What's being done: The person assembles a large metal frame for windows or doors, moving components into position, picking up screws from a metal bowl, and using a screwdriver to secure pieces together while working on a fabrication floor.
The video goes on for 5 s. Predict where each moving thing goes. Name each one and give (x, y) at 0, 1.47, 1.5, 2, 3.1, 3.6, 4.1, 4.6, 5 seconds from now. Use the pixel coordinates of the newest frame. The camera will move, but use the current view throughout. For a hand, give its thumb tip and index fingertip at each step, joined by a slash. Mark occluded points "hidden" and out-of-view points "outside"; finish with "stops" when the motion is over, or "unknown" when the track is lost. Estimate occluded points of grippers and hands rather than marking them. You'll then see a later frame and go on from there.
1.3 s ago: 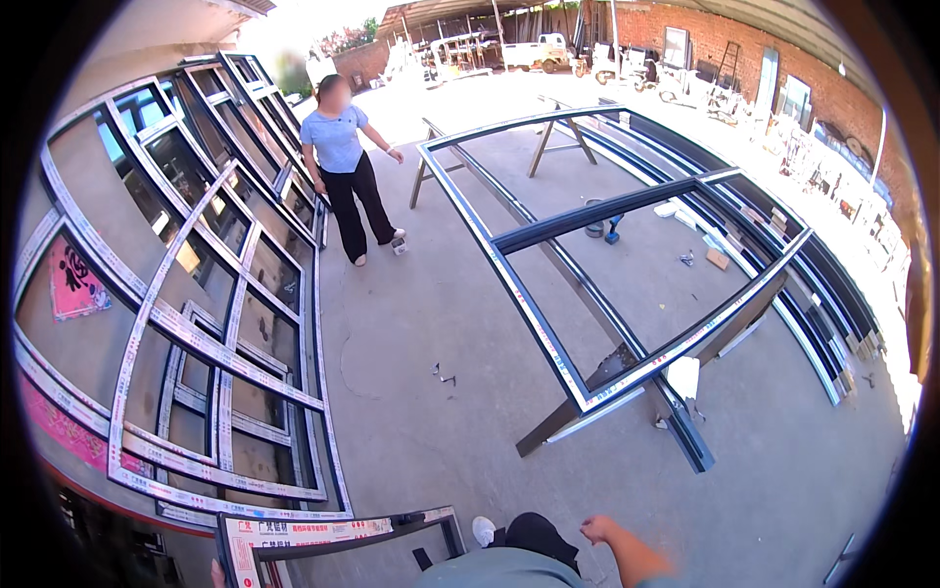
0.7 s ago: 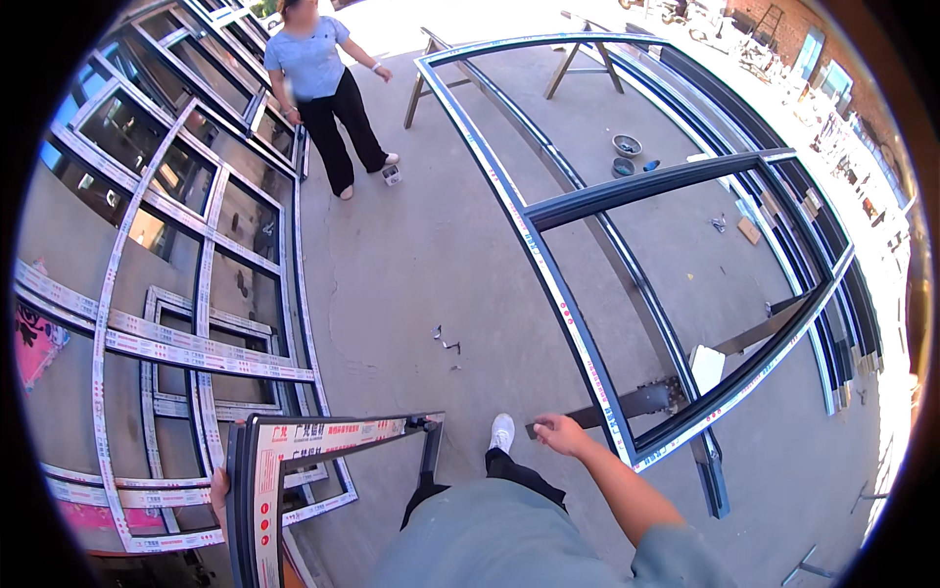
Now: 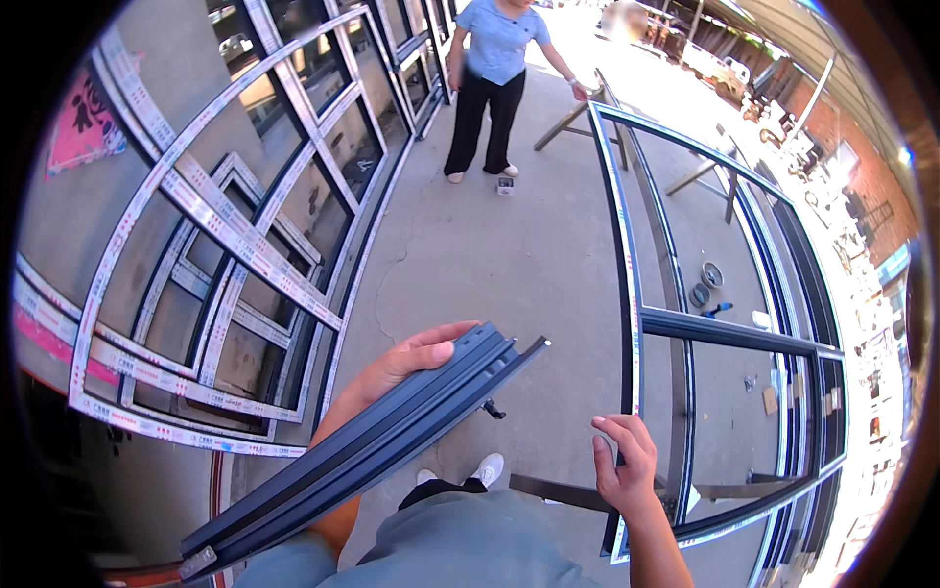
black aluminium window sash with handle and hinge: (374, 441) (238, 509) (238, 510) (236, 518) (261, 482) (296, 445) (361, 373) (437, 297) (480, 302)
left hand: (446, 340)/(481, 326) (194, 511)/(180, 469) (191, 505)/(175, 461) (150, 545)/(156, 544) (219, 502)/(255, 486) (245, 477)/(265, 480) (241, 424)/(264, 437) (292, 302)/(349, 301) (417, 302)/(442, 306)
right hand: (595, 440)/(597, 424) (272, 530)/(251, 457) (272, 529)/(251, 457) (266, 528)/(249, 454) (248, 473)/(253, 428) (282, 489)/(280, 450) (279, 490)/(291, 435) (351, 451)/(381, 411) (417, 407)/(441, 390)

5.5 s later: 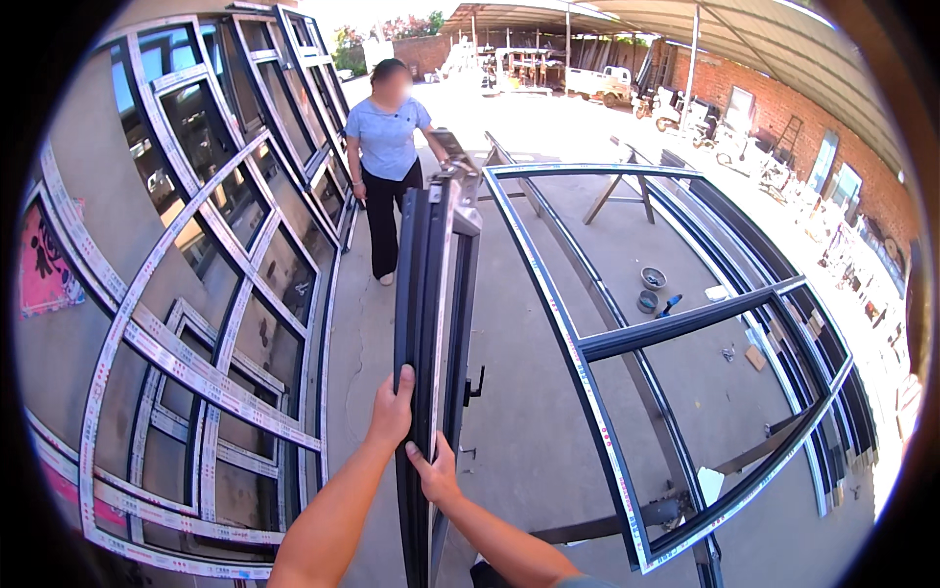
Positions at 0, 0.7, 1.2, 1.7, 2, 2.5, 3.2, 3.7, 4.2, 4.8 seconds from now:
black aluminium window sash with handle and hinge: (433, 375) (357, 530) (476, 466) (521, 414) (561, 333) (618, 312) (616, 310) (578, 293) (577, 293) (593, 304)
left hand: (406, 367)/(416, 381) outside outside (277, 522)/(266, 519) (278, 409)/(268, 403) (411, 317)/(399, 308) (471, 328)/(458, 319) (464, 350)/(462, 354) (472, 359)/(470, 358) (468, 363)/(463, 362)
right hand: (408, 444)/(416, 436) (402, 467)/(386, 455) (416, 511)/(411, 494) (695, 449)/(649, 437) (724, 401)/(696, 383) (730, 383)/(713, 368) (726, 372)/(711, 369) (584, 362)/(594, 349) (529, 366)/(534, 369) (522, 365)/(529, 371)

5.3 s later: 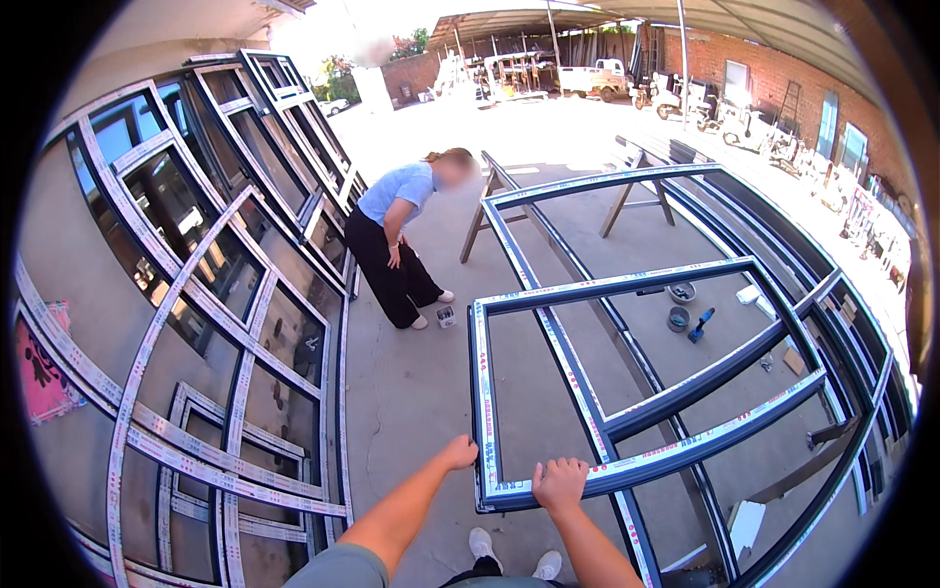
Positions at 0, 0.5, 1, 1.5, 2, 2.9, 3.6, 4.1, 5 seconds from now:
black aluminium window sash with handle and hinge: (639, 379) (644, 383) (633, 385) (633, 382) (617, 392) (587, 379) (571, 334) (587, 337) (646, 357)
left hand: (475, 445)/(473, 452) (472, 440)/(472, 454) (477, 571)/(482, 561) (459, 573)/(455, 548) (387, 575)/(381, 566) (341, 541)/(343, 535) (339, 456)/(337, 452) (399, 320)/(393, 325) (541, 271)/(546, 259)
right hand: (540, 470)/(551, 475) (541, 462)/(549, 468) (540, 459)/(548, 464) (541, 460)/(550, 465) (555, 457)/(564, 459) (498, 417)/(517, 407) (469, 379)/(491, 361) (486, 405)/(510, 402) (594, 478)/(618, 500)

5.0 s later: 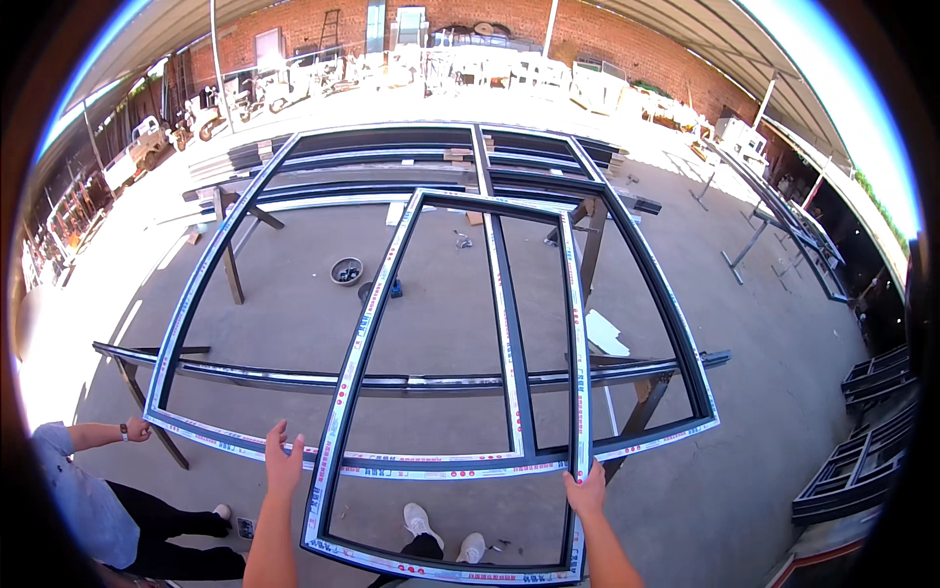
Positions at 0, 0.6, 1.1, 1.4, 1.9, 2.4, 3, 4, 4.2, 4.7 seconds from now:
black aluminium window sash with handle and hinge: (455, 375) (467, 361) (476, 349) (461, 311) (432, 277) (435, 268) (432, 270) (445, 265) (445, 311) (447, 316)
left hand: (301, 439)/(284, 421) (360, 410)/(331, 384) (354, 402)/(332, 371) (332, 356)/(316, 324) (317, 319)/(307, 295) (322, 309)/(312, 288) (324, 320)/(314, 299) (328, 318)/(318, 296) (320, 321)/(318, 308) (322, 323)/(317, 311)
right hand: (568, 475)/(595, 458) (569, 446)/(601, 426) (577, 416)/(601, 402) (557, 370)/(580, 354) (526, 330)/(544, 318) (522, 320)/(546, 311) (523, 323)/(550, 311) (529, 315)/(553, 304) (526, 318)/(549, 310) (529, 314)/(542, 308)

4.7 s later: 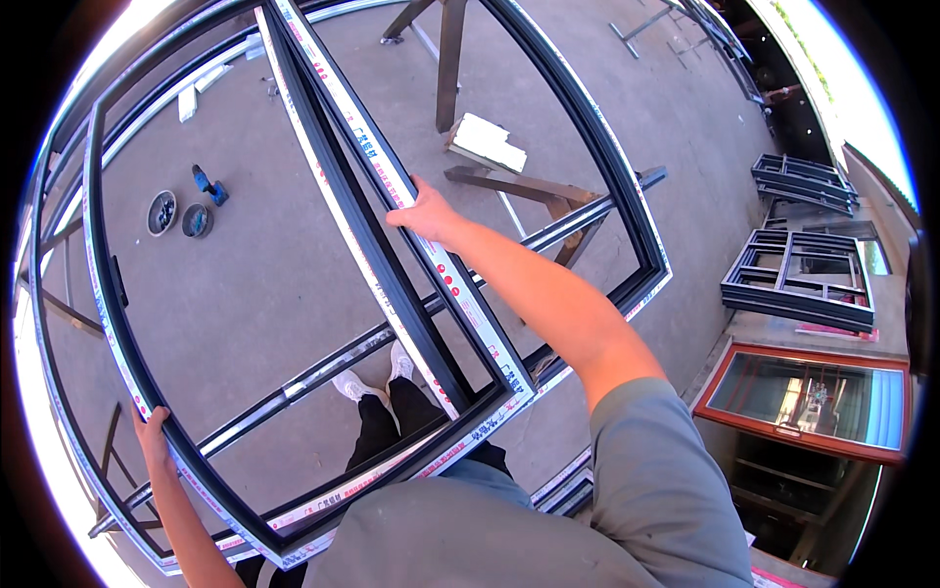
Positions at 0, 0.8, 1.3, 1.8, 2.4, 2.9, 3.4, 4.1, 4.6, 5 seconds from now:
black aluminium window sash with handle and hinge: (272, 287) (259, 291) (252, 292) (226, 263) (224, 249) (237, 244) (241, 271) (241, 330) (244, 313) (245, 330)
left hand: (162, 410)/(147, 388) (144, 405)/(134, 386) (132, 403)/(123, 382) (130, 427)/(108, 393) (134, 424)/(111, 390) (153, 412)/(137, 387) (147, 409)/(138, 384) (377, 501)/(339, 474) (328, 507)/(298, 497) (337, 507)/(302, 501)
right hand: (389, 219)/(406, 187) (372, 232)/(391, 196) (354, 242)/(383, 204) (356, 250)/(381, 208) (358, 251)/(376, 208) (346, 254)/(364, 202) (425, 254)/(431, 223) (526, 406)/(523, 381) stops

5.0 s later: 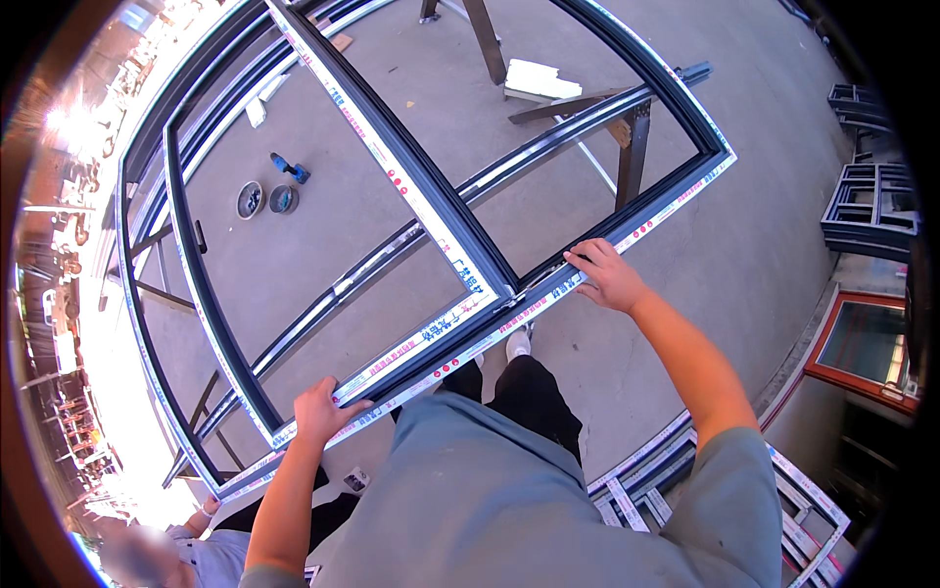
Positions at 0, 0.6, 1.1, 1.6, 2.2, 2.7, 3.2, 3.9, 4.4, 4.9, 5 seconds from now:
black aluminium window sash with handle and hinge: (301, 243) (305, 236) (293, 216) (301, 228) (301, 228) (301, 228) (301, 228) (301, 228) (301, 228) hidden hidden
left hand: (368, 406)/(335, 397) (359, 402)/(327, 396) (356, 409)/(329, 395) (447, 512)/(444, 511) (384, 492)/(385, 492) (414, 478)/(413, 476) (440, 460)/(435, 457) (501, 387)/(493, 382) (494, 386)/(489, 384) (537, 336)/(524, 331) (548, 331)/(539, 324)
right hand: (581, 291)/(569, 257) (572, 287)/(566, 264) (574, 281)/(567, 258) (555, 362)/(550, 328) (573, 420)/(582, 397) (602, 456)/(611, 439) (627, 466)/(633, 452) (639, 496)/(644, 490) (659, 455)/(663, 448) (654, 432)/(657, 426) (656, 426)/(657, 420)

